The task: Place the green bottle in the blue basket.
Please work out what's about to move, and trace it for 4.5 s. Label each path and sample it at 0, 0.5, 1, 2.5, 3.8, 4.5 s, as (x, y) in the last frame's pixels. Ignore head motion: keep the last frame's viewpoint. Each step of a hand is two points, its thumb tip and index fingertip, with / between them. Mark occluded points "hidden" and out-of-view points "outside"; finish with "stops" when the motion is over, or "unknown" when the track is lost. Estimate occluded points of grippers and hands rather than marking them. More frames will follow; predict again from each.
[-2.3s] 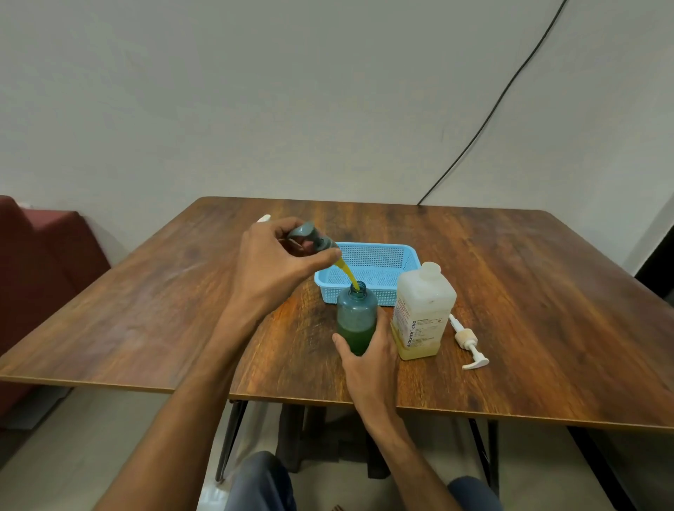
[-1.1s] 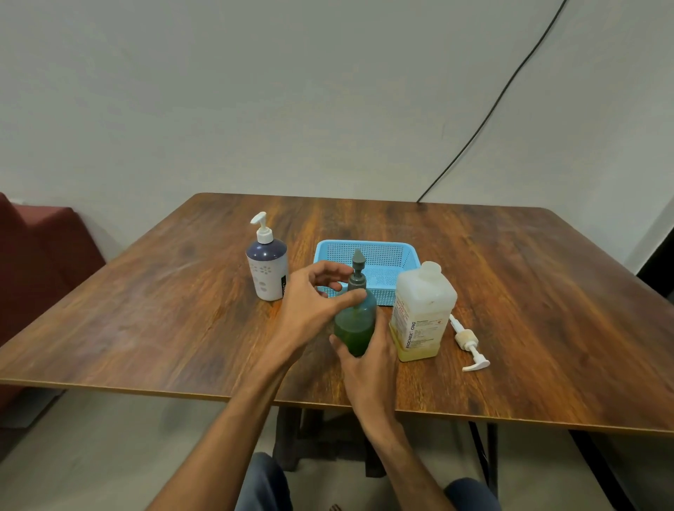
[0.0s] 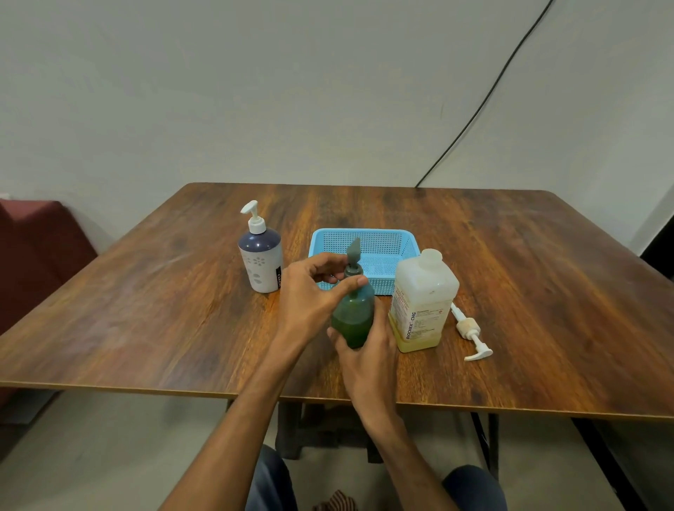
left hand: (363, 278)/(352, 258) (347, 275)/(358, 247) (345, 280)/(348, 254) (346, 274)/(348, 257) (360, 281)/(350, 260) (370, 329)/(350, 279)
right hand: (328, 328)/(368, 291) (327, 327)/(368, 291) (328, 329)/(366, 291) (331, 327)/(370, 292) (330, 328)/(368, 292) (330, 345)/(373, 304)

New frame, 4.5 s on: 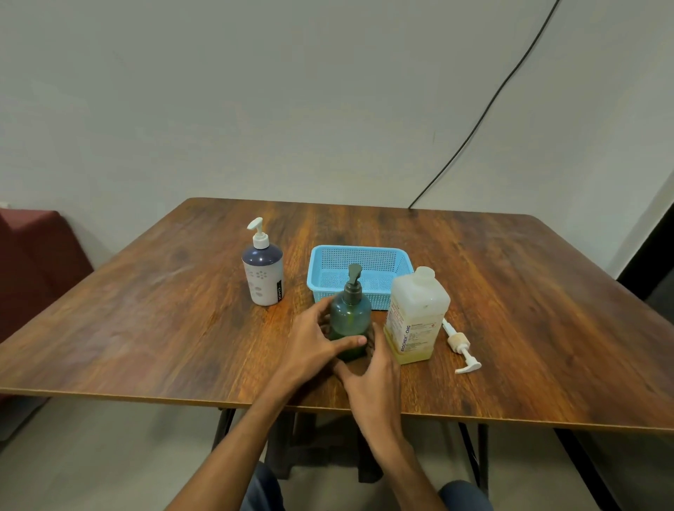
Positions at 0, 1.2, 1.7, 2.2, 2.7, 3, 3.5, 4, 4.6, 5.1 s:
green translucent bottle: (351, 322) (348, 262) (343, 262) stops
dark green pump head: (354, 281) (351, 227) (342, 227) stops
purple bottle with white label: (263, 274) (263, 274) (263, 274) (263, 274) (263, 274) (263, 274) (271, 266) (319, 307) (321, 315) (321, 313)
all-white pump head with tube: (259, 234) (259, 234) (259, 234) (259, 234) (259, 234) (259, 234) (264, 223) (317, 259) (320, 273) (320, 274)
left hand: (368, 341)/(349, 293) (358, 272)/(337, 250) (356, 271)/(336, 242) (354, 269)/(332, 238) (275, 273)/(258, 262) (283, 275)/(233, 252) (296, 263)/(261, 236) (349, 306)/(316, 273) (347, 322)/(315, 284) (322, 299)/(315, 279)
right hand: (329, 356)/(370, 318) (336, 357)/(366, 323) (336, 356)/(365, 322) (336, 357)/(367, 321) (335, 358)/(365, 326) (338, 357)/(365, 325) (338, 355)/(365, 325) (338, 358)/(366, 326) (331, 360)/(364, 325) (299, 338)/(330, 298)

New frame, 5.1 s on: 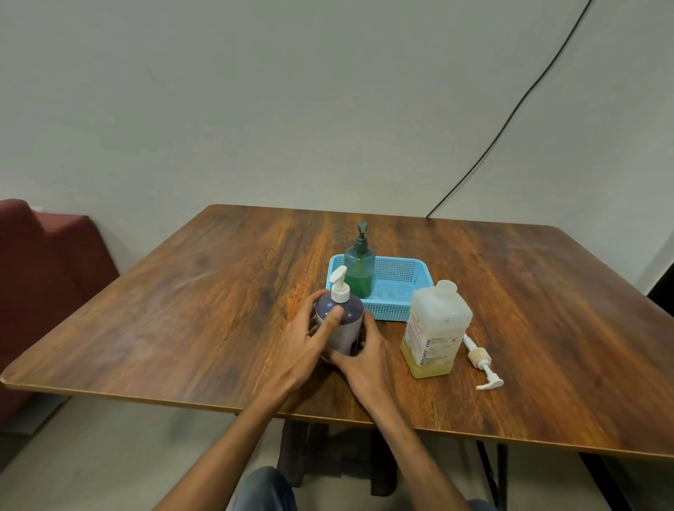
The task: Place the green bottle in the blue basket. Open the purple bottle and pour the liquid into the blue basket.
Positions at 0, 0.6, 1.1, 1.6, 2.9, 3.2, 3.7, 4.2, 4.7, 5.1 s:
all-white pump head with tube: (340, 284) (341, 284) (344, 283) (342, 281) (345, 283) (345, 280) (343, 280) (320, 231) (268, 258) (274, 312)
left hand: (342, 311)/(335, 290) (341, 296)/(346, 277) (369, 291)/(344, 283) (353, 294)/(341, 282) (358, 296)/(354, 278) (350, 294)/(340, 280) (349, 293)/(339, 276) (338, 246)/(317, 227) (285, 263)/(268, 247) (285, 310)/(280, 303)

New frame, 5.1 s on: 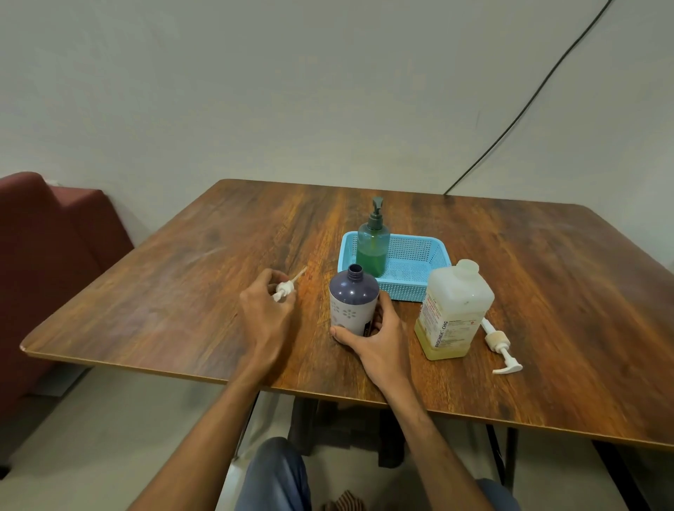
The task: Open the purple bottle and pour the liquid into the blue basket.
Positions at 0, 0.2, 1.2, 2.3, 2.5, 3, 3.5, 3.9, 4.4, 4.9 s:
square white plastic bottle: (454, 311) (454, 311) (454, 311) (439, 283) (423, 269) (410, 268) (403, 264) stops
left hand: (296, 287)/(291, 280) (292, 298)/(292, 290) (384, 328)/(339, 274) (381, 318)/(342, 269) stops
right hand: (331, 329)/(363, 288) (330, 328)/(364, 288) (370, 349)/(397, 314) (414, 307)/(453, 270) (412, 303)/(438, 253) (418, 296)/(427, 242) (423, 296)/(421, 240) (421, 297)/(420, 240) (423, 296)/(417, 239) (419, 294)/(415, 235)

